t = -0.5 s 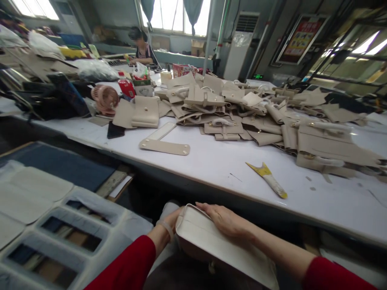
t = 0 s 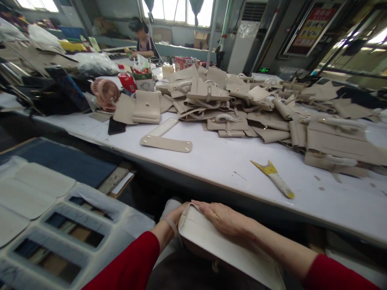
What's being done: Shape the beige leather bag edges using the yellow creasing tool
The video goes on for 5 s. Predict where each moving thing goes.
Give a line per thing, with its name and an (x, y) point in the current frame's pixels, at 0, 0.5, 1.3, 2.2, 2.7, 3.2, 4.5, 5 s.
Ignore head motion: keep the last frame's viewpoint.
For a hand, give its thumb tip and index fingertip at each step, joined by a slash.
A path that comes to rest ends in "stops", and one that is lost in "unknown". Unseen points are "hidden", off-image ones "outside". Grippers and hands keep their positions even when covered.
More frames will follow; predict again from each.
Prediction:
beige leather handbag: (229, 248) (233, 250) (231, 239) (220, 240) (231, 246) (222, 240) (232, 246) (232, 249)
left hand: (201, 207)/(200, 214) (211, 199)/(205, 206) (212, 212)/(210, 216) (265, 279)/(254, 280) (259, 269)/(253, 276) (261, 271)/(253, 276) (232, 259)/(231, 267) (194, 240)/(194, 230)
right hand: (201, 206)/(191, 203) (216, 215)/(203, 206) (254, 232)/(239, 223) (237, 240)/(228, 230) unknown

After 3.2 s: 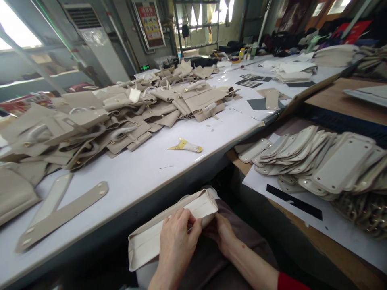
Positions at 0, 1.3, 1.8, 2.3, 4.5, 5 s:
beige leather handbag: (172, 229) (169, 229) (168, 232) (167, 233) (179, 219) (179, 215)
left hand: (196, 218)/(194, 228) (173, 238)/(176, 243) (136, 266)/(132, 259) unknown
right hand: (212, 207)/(207, 216) (188, 256)/(178, 240) (163, 278)/(152, 260) (152, 285)/(142, 264) unknown

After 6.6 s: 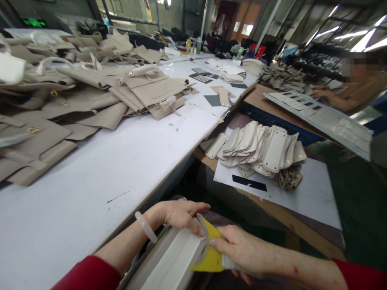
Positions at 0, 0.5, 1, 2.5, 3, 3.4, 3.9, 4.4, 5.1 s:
beige leather handbag: (169, 262) (169, 256) (163, 274) (173, 277) outside outside outside outside outside
yellow creasing tool: (216, 255) (211, 255) (196, 254) hidden (180, 219) (181, 209) (208, 200) (195, 201) (196, 202)
left hand: (204, 240)/(209, 207) (200, 237)/(209, 198) (203, 230)/(207, 190) (188, 221)/(191, 231) (188, 229)/(191, 241) (191, 226)/(188, 240) (188, 223)/(184, 208) (184, 224)/(177, 199) (184, 225)/(185, 205)
right hand: (212, 241)/(212, 252) (207, 242)/(208, 253) (196, 236)/(188, 260) unknown

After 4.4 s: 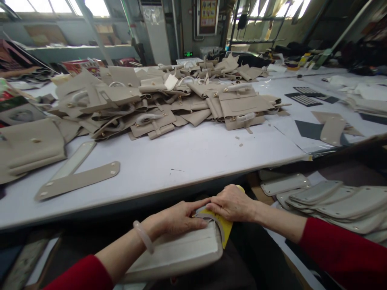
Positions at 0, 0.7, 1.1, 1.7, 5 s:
yellow creasing tool: (224, 216) (225, 218) (227, 222) (226, 237) (125, 223)
left hand: (206, 224)/(211, 201) (206, 225)/(214, 211) (208, 224)/(220, 215) (209, 228)/(217, 224) unknown
right hand: (207, 206)/(218, 209) (207, 208)/(220, 209) (208, 210)/(219, 212) (210, 218)/(217, 222) (96, 241)/(122, 227)

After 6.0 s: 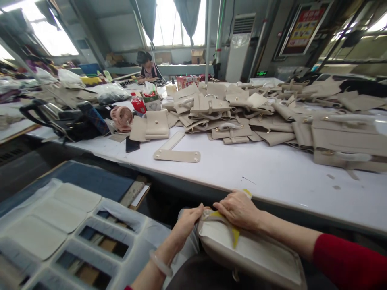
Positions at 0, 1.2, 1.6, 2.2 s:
beige leather handbag: (249, 254) hidden hidden (249, 245)
yellow creasing tool: (232, 217) (203, 262) (202, 257) (203, 256)
right hand: (215, 204)/(226, 215) (197, 247)/(185, 257) (200, 240)/(187, 249) (201, 241)/(183, 248)

